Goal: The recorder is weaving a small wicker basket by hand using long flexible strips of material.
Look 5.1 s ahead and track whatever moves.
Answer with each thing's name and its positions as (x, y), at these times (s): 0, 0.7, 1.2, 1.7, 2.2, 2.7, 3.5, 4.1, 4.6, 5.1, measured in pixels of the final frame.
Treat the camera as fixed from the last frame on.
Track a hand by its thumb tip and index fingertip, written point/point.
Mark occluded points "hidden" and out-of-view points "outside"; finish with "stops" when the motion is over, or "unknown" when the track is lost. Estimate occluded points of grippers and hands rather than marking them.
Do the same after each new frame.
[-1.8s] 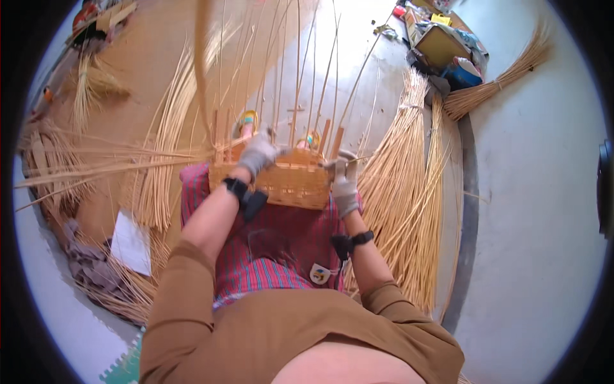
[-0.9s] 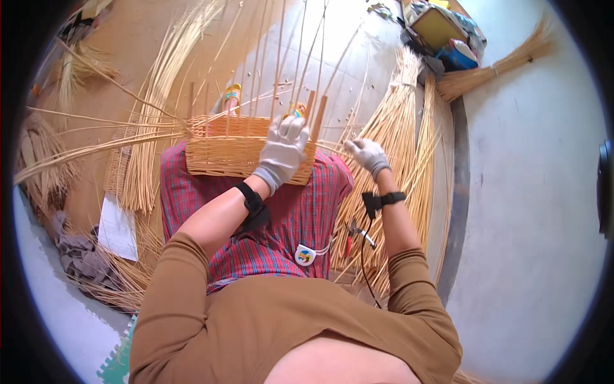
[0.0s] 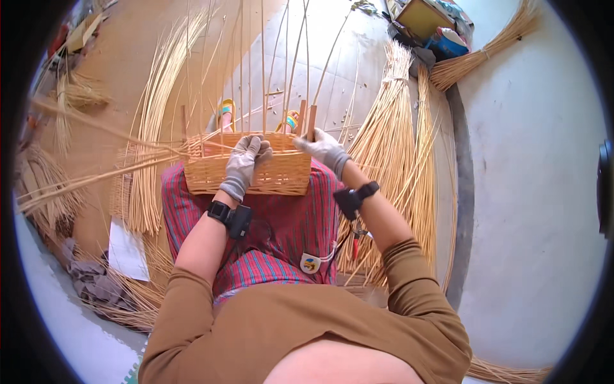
wicker basket: (248, 164) (246, 165) (252, 161) (246, 155) (242, 160) (247, 163) (247, 170) (249, 168) (245, 165) (235, 169)
left hand: (260, 137)/(263, 135) (272, 153)/(273, 141) (204, 152)/(190, 144) (214, 149)/(200, 143) (206, 149)/(196, 150) (212, 147)/(210, 135) (207, 156)/(203, 154) (233, 153)/(226, 151) (241, 133)/(226, 127) (269, 145)/(264, 146)
right hand: (292, 141)/(301, 137) (302, 138)/(314, 135) (175, 149)/(174, 135) (175, 127)/(181, 123) (246, 142)/(249, 141) (248, 145)/(252, 146) (248, 124)/(257, 111) (255, 143)/(258, 139) (268, 142)/(268, 136) (276, 107)/(281, 91)

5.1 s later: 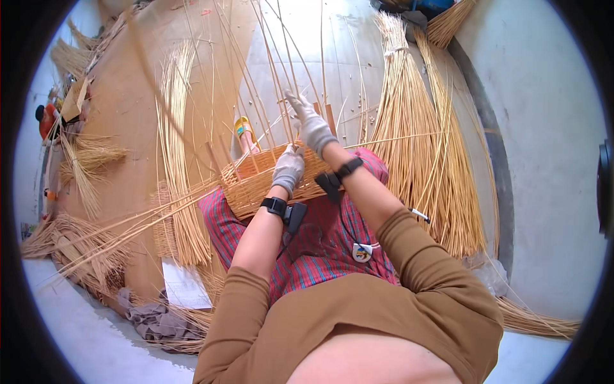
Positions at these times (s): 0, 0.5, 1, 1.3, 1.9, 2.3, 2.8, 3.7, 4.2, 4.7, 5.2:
wicker basket: (273, 180) (291, 173) (290, 171) (288, 171) (282, 178) (285, 176) (282, 176) (290, 172) (302, 166) (289, 171) (304, 166)
left hand: (301, 149)/(296, 151) (291, 169)/(282, 153) (228, 185)/(226, 186) (257, 192)/(255, 185) (254, 168)/(244, 169) (259, 159)/(241, 157) (289, 172)/(293, 151) (247, 182)/(228, 176) (258, 170)/(241, 162) (251, 176)/(240, 152) (254, 159)/(248, 151)
right hand: (297, 112)/(298, 96) (317, 131)/(327, 137) (191, 216)/(177, 192) (300, 147)/(299, 143) (283, 138)/(287, 123) (308, 144)/(305, 139) (336, 136)/(335, 132) (307, 161)/(304, 156) (208, 160)/(211, 153) (287, 152)/(286, 153) (239, 101)/(240, 78)

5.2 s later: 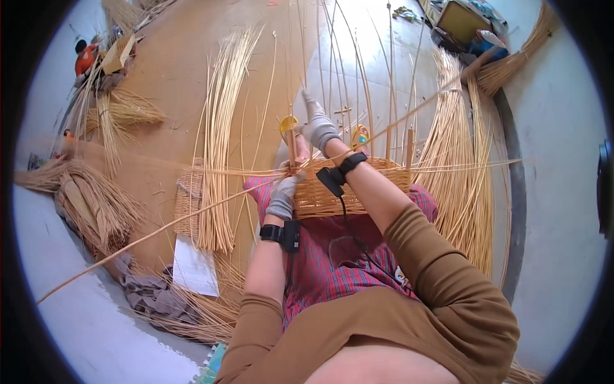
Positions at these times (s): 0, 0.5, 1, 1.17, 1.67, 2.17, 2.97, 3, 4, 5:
wicker basket: (349, 187) (337, 192) (333, 192) (343, 193) (332, 192) (330, 190) (337, 187) (335, 189) (333, 189) (348, 188)
left hand: (303, 172)/(297, 163) (281, 190)/(271, 178) (321, 190)/(318, 167) (329, 191)/(329, 169) (364, 172)/(368, 164) (362, 185)/(360, 182) (321, 190)/(312, 171) (301, 197)/(293, 178) (281, 205)/(266, 186) (319, 207)/(314, 171)
right hand: (298, 112)/(304, 90) (298, 180)/(300, 179) (350, 155)/(353, 149) (333, 129)/(331, 112) (387, 174)/(389, 163) (390, 173)/(389, 171) (356, 172)/(357, 165) (347, 172)/(346, 165) (279, 137)/(285, 131) (326, 120)/(327, 98)

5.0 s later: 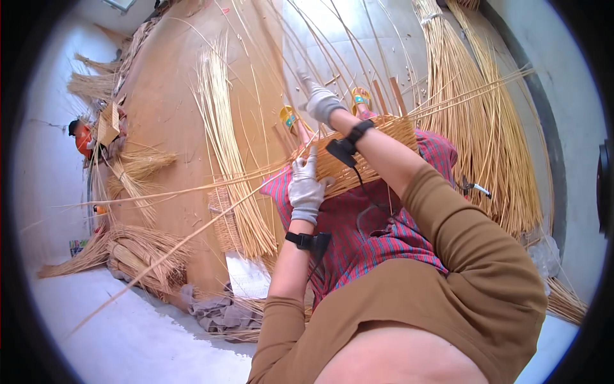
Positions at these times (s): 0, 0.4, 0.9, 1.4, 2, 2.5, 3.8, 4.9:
wicker basket: (355, 154) (340, 162) (345, 161) (344, 162) (338, 164) (331, 165) (342, 161) (344, 162)
left hand: (333, 181)/(315, 148) (357, 168)/(342, 138) (361, 163)/(342, 128) (382, 154)/(369, 115) (393, 136)/(374, 105) (347, 122)/(347, 112) (279, 183)/(274, 178) (300, 167)/(291, 159)
right hand: (308, 93)/(299, 72) (328, 98)/(321, 82) (333, 89)/(311, 67) (365, 75)/(356, 61) (408, 80)/(401, 77) (349, 116)/(338, 103) (267, 204)/(259, 197) (300, 136)/(296, 125)

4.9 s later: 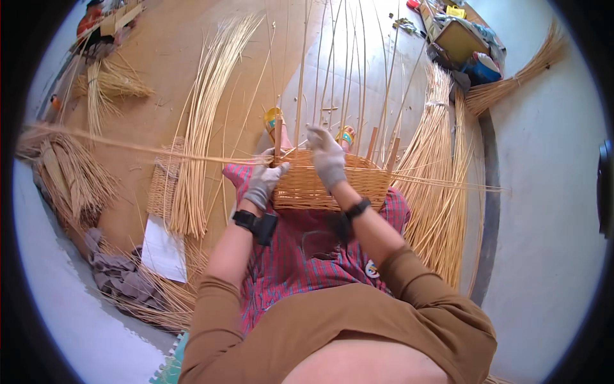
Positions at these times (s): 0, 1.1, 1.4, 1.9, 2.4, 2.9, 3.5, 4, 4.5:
wicker basket: (331, 181) (323, 180) (325, 180) (329, 178) (318, 180) (322, 183) (328, 178) stops
left hand: (291, 163)/(286, 152) (316, 156)/(312, 158) (322, 157)/(317, 159) (316, 139)/(312, 132) (347, 162)/(340, 161) (269, 177)/(263, 164) (272, 179)/(267, 156) (278, 182)/(268, 160) (280, 181)/(267, 167)
right hand: (311, 137)/(313, 126) (344, 154)/(348, 147) (363, 141)/(365, 131) (381, 166)/(385, 163) (390, 160)/(390, 157) (293, 144)/(301, 135) (283, 117)/(280, 115) (298, 82)/(300, 77) (360, 155)/(344, 155)

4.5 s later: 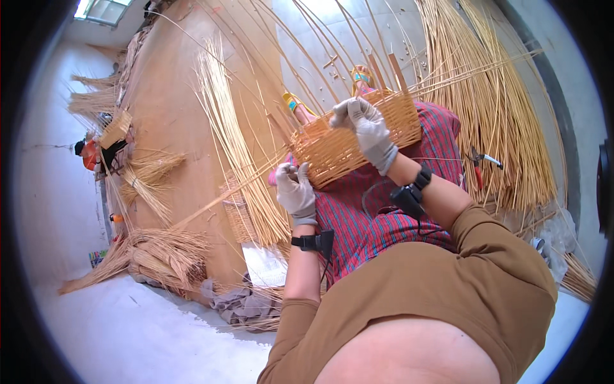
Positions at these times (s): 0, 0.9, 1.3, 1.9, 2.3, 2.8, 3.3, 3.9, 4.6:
left hand: (310, 165)/(291, 162) (331, 154)/(319, 128) (373, 141)/(354, 108) (365, 136)/(353, 104) (393, 127)/(384, 91) (297, 156)/(294, 158) (295, 162)/(279, 152) (300, 148)/(287, 130) (304, 149)/(304, 140)
right hand: (356, 100)/(343, 110) (382, 92)/(381, 78) (349, 68)/(350, 58) (394, 66)/(391, 53) (379, 52)/(369, 28) (357, 121)/(353, 118) (269, 174)/(267, 168) (291, 147)/(290, 150) (342, 140)/(337, 138)

